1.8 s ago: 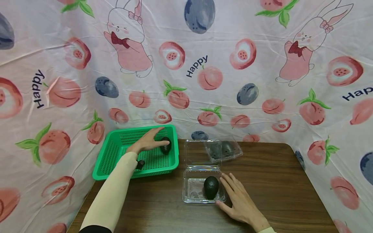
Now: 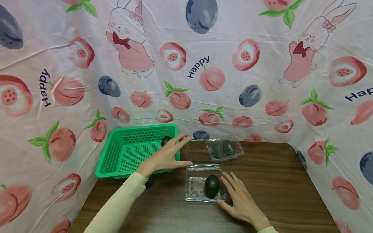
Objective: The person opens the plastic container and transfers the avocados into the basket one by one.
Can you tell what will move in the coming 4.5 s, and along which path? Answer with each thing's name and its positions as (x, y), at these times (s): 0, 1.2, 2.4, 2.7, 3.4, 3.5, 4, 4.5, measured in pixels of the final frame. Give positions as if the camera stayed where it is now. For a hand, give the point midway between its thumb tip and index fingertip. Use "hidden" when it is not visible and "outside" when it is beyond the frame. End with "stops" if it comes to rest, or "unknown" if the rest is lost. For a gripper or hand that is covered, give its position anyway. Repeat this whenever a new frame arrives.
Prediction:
left hand: (186, 150) (206, 175) (211, 183) (212, 184) (210, 184) (210, 184) (208, 183) (208, 179)

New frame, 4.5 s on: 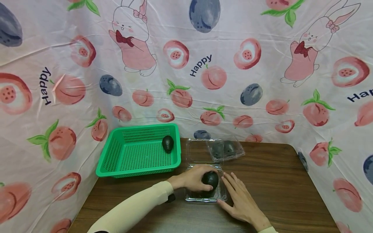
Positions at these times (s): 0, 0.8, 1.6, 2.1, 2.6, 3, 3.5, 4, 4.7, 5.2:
dark green avocado: (210, 181) (206, 173) (195, 155) (183, 145) (171, 138) (163, 136) (157, 134) (155, 136) (154, 141) (154, 142)
left hand: (209, 179) (204, 169) (192, 151) (179, 142) (166, 134) (159, 131) (154, 129) (151, 132) (151, 137) (152, 139)

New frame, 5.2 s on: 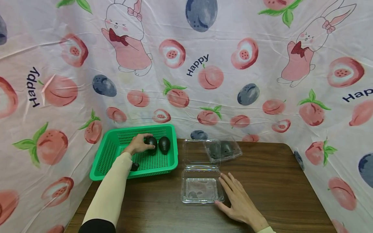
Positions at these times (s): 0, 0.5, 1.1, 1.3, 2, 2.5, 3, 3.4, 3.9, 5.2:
left hand: (148, 140) (149, 141) (149, 141) (149, 141) (149, 141) (149, 138) (150, 135) (151, 134) (158, 140) (186, 182)

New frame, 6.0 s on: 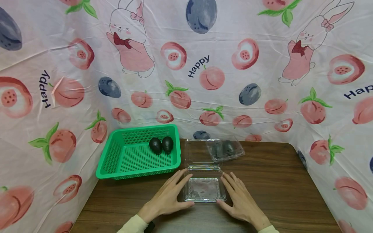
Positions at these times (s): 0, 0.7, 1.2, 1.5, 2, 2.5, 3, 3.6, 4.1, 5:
left hand: (187, 187) (185, 186) (185, 187) (188, 187) (194, 188) (200, 188) (208, 189) (220, 187) (227, 185) (240, 180)
right hand: (213, 188) (213, 188) (214, 189) (217, 189) (223, 190) (230, 190) (238, 190) (248, 190) (256, 188) (268, 184)

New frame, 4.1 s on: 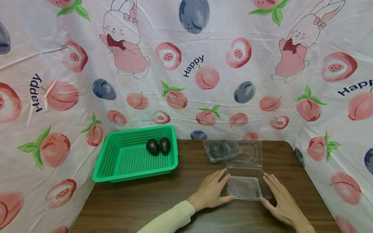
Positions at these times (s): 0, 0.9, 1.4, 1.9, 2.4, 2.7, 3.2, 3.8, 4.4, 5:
left hand: (225, 184) (238, 178) (245, 176) (249, 174) (251, 171) unknown
right hand: (253, 186) (265, 181) (273, 179) (277, 177) (279, 175) (280, 175) (279, 173) (279, 169) (275, 167) (263, 164)

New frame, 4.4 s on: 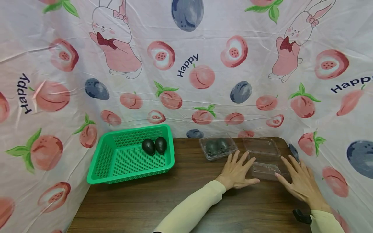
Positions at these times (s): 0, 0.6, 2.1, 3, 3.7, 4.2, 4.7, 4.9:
closed clear plastic container of avocados: (219, 148) (219, 148) (219, 148) (218, 148) (217, 149) (214, 152) (212, 156) (212, 158)
left hand: (250, 168) (239, 163) (205, 150) unknown
right hand: (271, 164) (259, 161) (223, 149) (217, 145) (216, 149) (214, 154) (212, 159) (212, 161)

